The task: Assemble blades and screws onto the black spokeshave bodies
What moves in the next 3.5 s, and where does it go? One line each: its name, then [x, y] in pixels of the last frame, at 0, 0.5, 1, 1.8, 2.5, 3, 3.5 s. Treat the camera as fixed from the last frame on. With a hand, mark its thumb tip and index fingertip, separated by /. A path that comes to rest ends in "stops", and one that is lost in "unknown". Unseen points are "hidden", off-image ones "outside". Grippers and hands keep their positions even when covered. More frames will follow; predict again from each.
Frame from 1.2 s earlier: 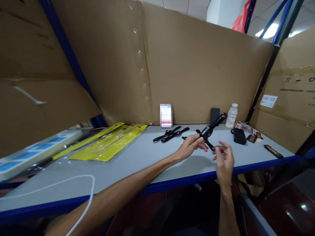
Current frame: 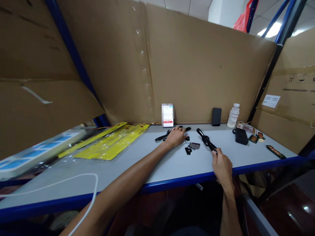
black spokeshave body: [178, 134] [178, 134] [179, 133] [210, 148] [212, 147] [208, 145] [206, 144]
left hand: [187, 136]/[186, 132] [182, 134]/[180, 134] [183, 133]/[180, 133] [210, 154]/[214, 138] [193, 144]/[192, 138] [194, 144]/[198, 143] [202, 145]/[199, 147]
right hand: [215, 152]/[214, 154] [211, 156]/[212, 153] [209, 152]/[211, 149] [223, 145]/[217, 147] [220, 146]/[216, 147] [214, 146]/[210, 146] [211, 147]/[207, 145]

